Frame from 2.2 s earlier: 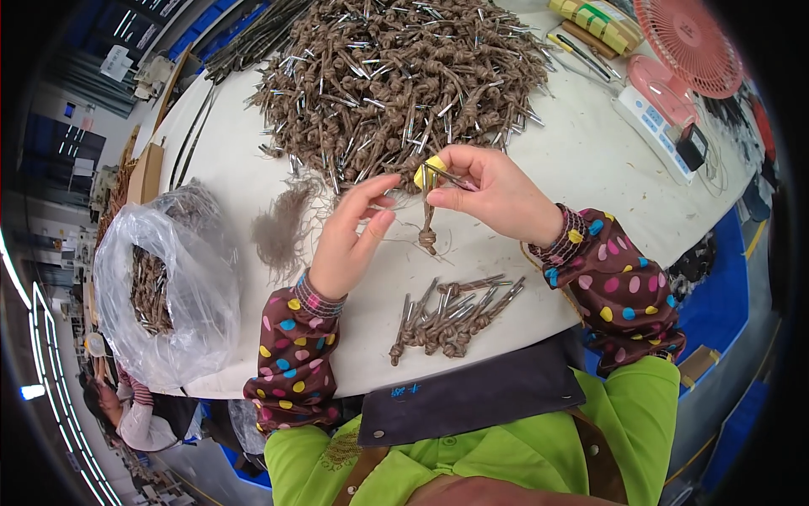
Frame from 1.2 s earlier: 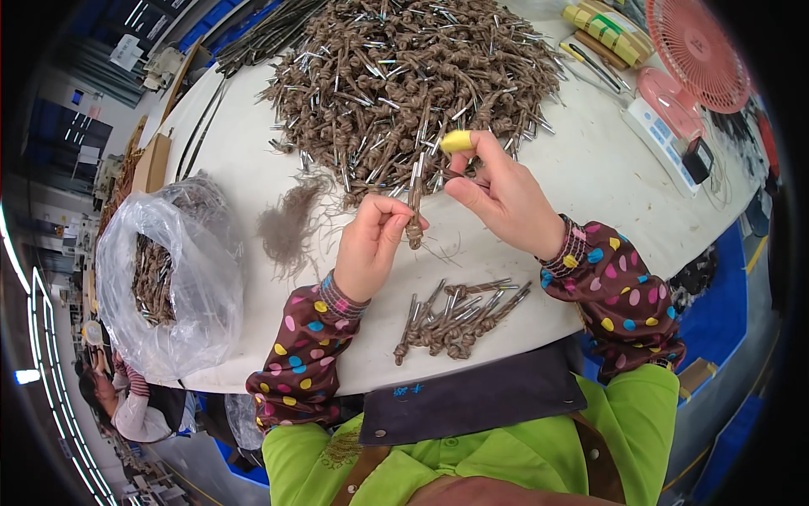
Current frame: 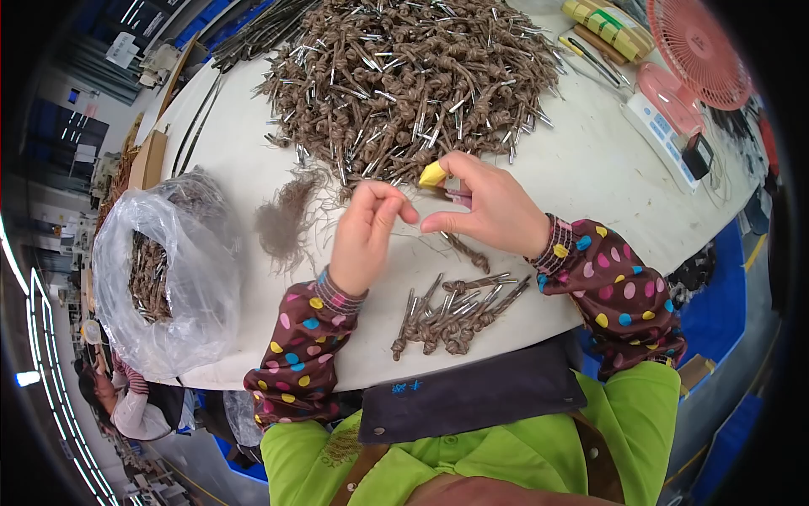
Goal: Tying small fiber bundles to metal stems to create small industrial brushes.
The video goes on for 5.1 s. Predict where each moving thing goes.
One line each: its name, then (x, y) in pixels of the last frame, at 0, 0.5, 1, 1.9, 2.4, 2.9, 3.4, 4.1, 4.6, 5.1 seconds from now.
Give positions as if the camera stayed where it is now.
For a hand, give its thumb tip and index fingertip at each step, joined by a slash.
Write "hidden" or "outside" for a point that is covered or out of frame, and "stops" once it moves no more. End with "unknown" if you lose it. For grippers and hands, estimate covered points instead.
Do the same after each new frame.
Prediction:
small thread snips: (449, 194) (450, 228) (483, 165) (476, 156) (463, 188) (447, 196) (439, 197) (466, 165) (467, 190) (469, 185)
knotted brown cord with metal tips: (468, 252) (470, 257) (476, 194) (437, 183) (425, 203) (412, 205) (415, 207) (460, 328) stops
knotted brown cord with metal tips: hidden hidden hidden hidden hidden hidden hidden (370, 188) (423, 207) (436, 204)
left hand: (397, 199)/(398, 196) (379, 208)/(374, 189) (456, 257)/(478, 230) (443, 223)/(447, 189) (420, 215)/(414, 189) (423, 216)/(415, 191) (424, 218)/(416, 191) (377, 191)/(363, 182) (407, 211)/(400, 194) (397, 212)/(401, 189)
right hand: (428, 218)/(441, 179) (458, 236)/(452, 211) (473, 180)/(468, 157) (445, 169)/(448, 147) (440, 200)/(440, 172) (443, 205)/(459, 179) (442, 208)/(462, 194) (444, 185)/(448, 164) (440, 209)/(441, 171) (442, 207)/(436, 188)

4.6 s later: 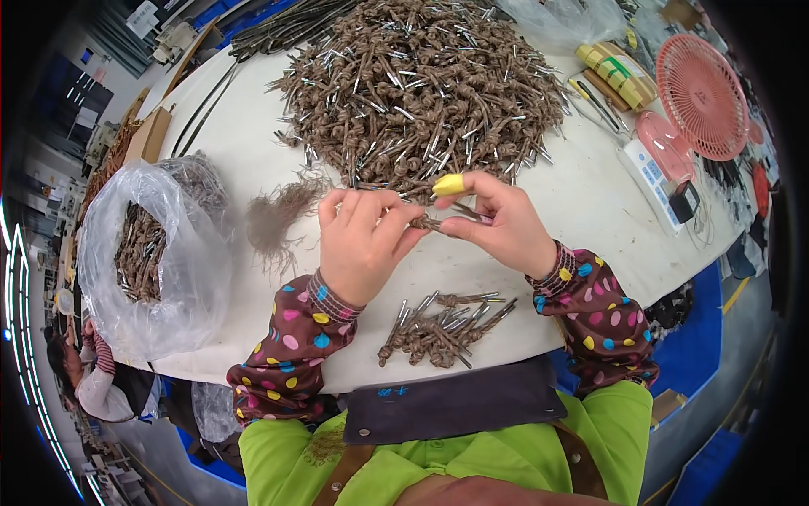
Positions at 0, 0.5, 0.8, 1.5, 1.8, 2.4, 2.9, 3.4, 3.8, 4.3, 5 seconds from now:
small thread snips: (470, 213) (472, 208) (472, 205) (442, 215) (436, 218) (449, 223) (459, 207) (455, 212) (462, 214) (455, 217) (446, 221)
knotted brown cord with metal tips: (427, 224) (440, 222) (437, 222) (425, 218) (426, 219) (418, 211) (440, 215) (435, 222) (436, 231) (435, 237) (409, 212)
left hand: (410, 226)/(409, 209) (402, 225)/(411, 203) (394, 210)/(403, 204) (401, 215)/(403, 207) (407, 217)/(413, 214) (389, 198)/(388, 193) (407, 214)/(408, 193) (401, 211)/(403, 205) (403, 215)/(403, 209) (408, 218)/(410, 212) (402, 221)/(418, 197)
right hand: (443, 227)/(448, 193) (445, 226)/(440, 207) (444, 222)/(437, 198) (438, 227)/(459, 210) (438, 230)/(461, 221) (428, 231)/(436, 197) (438, 212)/(441, 216) (435, 221)/(439, 232) (437, 222)/(458, 203) (435, 231)/(453, 216) (449, 229)/(457, 211)

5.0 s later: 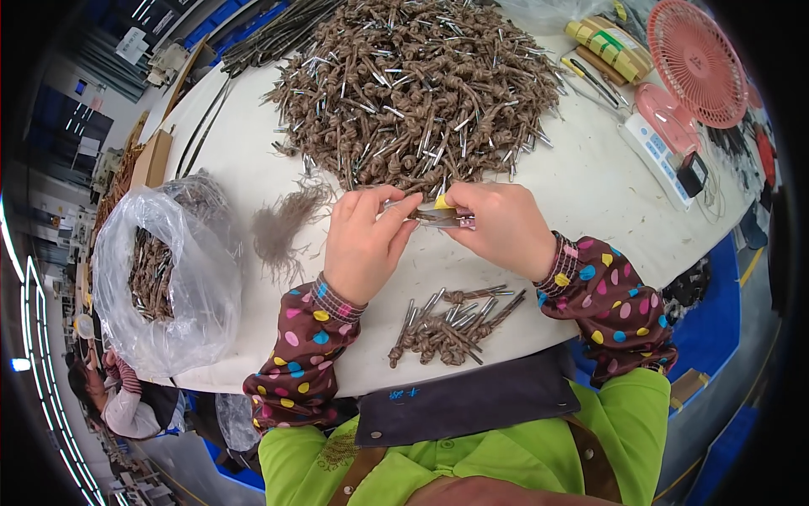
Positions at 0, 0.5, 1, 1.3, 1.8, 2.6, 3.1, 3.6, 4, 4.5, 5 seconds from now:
small thread snips: (445, 218) (461, 198) (464, 190) (454, 222) (453, 225) (478, 172) (470, 192) (480, 179) (463, 198) (442, 222) (476, 196)
knotted brown cord with metal tips: (407, 211) (432, 222) (414, 211) (404, 211) (413, 216) (443, 215) (437, 225) (441, 227) (419, 207) (423, 208) (428, 223)
left hand: (401, 221)/(413, 196) (414, 233)/(418, 224) (403, 223)/(411, 222) (395, 215)/(403, 212) (409, 225)/(414, 219) (376, 196)/(382, 191) (423, 247)/(430, 213) (419, 235)/(421, 231) (404, 217)/(407, 216) (408, 222)/(408, 216) (409, 223)/(412, 223)
right hand: (449, 225)/(455, 206) (446, 217)/(451, 199) (442, 204)/(449, 155) (432, 226)/(449, 215) (430, 233)/(451, 222) (444, 196)/(448, 189) (441, 219)/(441, 201) (448, 211)/(439, 194) (453, 186)/(466, 169) (432, 232)/(456, 217) (439, 200)/(444, 175)

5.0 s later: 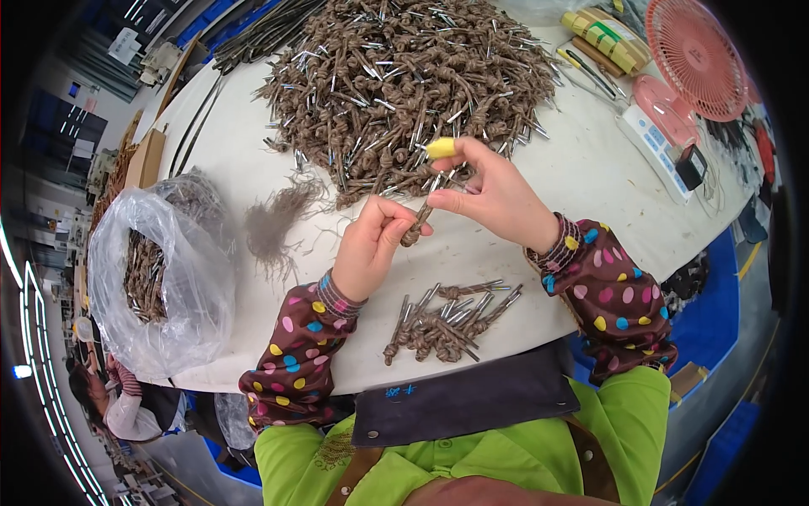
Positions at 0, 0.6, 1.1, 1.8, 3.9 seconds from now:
small thread snips: (470, 188) (457, 188) (454, 209) (458, 191) (442, 209)
knotted brown cord with metal tips: (421, 216) (423, 222) (408, 268) stops
left hand: (402, 217)/(405, 217) (339, 220)/(334, 205) (388, 186)/(379, 184) (371, 184)/(375, 160) (392, 197)/(389, 185)
right hand: (432, 193)/(437, 167) (435, 212)/(436, 200) (434, 241)/(432, 224) (438, 203)/(441, 191) (426, 219)/(434, 184)

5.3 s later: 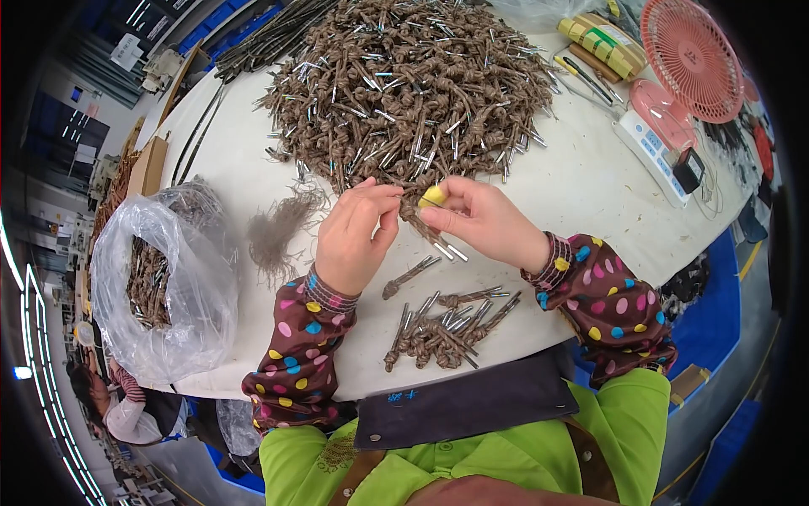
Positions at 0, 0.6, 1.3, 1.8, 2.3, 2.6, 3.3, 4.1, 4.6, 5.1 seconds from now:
small thread snips: (441, 205) (443, 214) (452, 197) (443, 219) (443, 230) (460, 219) (446, 222) (460, 194) (449, 219) (454, 190)
knotted brown cord with metal tips: (426, 228) (439, 245) (422, 195) (407, 202) (411, 218) (417, 235) (413, 208) (420, 205) (417, 224) (422, 189)
left hand: (390, 206)/(392, 200) (406, 216)/(408, 210) (331, 180)/(327, 172) (390, 215)/(397, 189) (397, 216)/(401, 212) (407, 225)/(408, 228) (406, 216)/(401, 214) (411, 221)/(411, 203) (427, 239)/(393, 161) (415, 224)/(377, 159)
right hand: (423, 215)/(433, 218) (430, 222)/(450, 210) (440, 211)/(442, 199) (457, 208)/(447, 198) (455, 211)/(442, 207) (455, 215)/(440, 203) (424, 234)/(447, 217) (431, 210)/(448, 190) (431, 219)/(425, 191) (435, 194)/(440, 176)

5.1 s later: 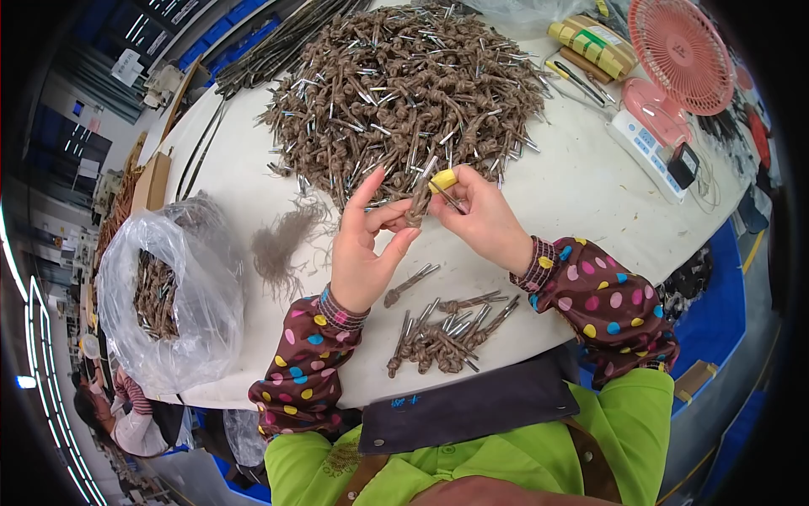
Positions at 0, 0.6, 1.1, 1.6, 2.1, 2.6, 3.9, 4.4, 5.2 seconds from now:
small thread snips: (451, 199) (463, 197) (449, 225) (460, 203) (456, 214) (452, 225) (439, 298) (451, 234) (461, 206)
knotted brown cord with metal tips: (420, 199) (434, 210) (416, 217) (433, 223) (406, 218) (410, 220) (424, 313) (438, 296) (438, 296)
knotted brown cord with metal tips: hidden hidden hidden hidden hidden hidden hidden (348, 213) (411, 209)
left hand: (414, 233)/(375, 171) (410, 225)/(395, 177) (437, 260)/(428, 225) (415, 235)/(421, 225) (399, 225)/(400, 221) (408, 228)/(408, 221) (330, 246)/(321, 240) (341, 222)/(330, 214) (374, 220)/(376, 203)
right hand: (433, 203)/(438, 186) (433, 203)/(436, 175) (427, 234)/(425, 194) (433, 211)/(435, 185) (436, 210)/(447, 174) (428, 234)/(451, 222) (437, 312)/(432, 295) (433, 253)/(434, 230) (431, 218)/(434, 202)

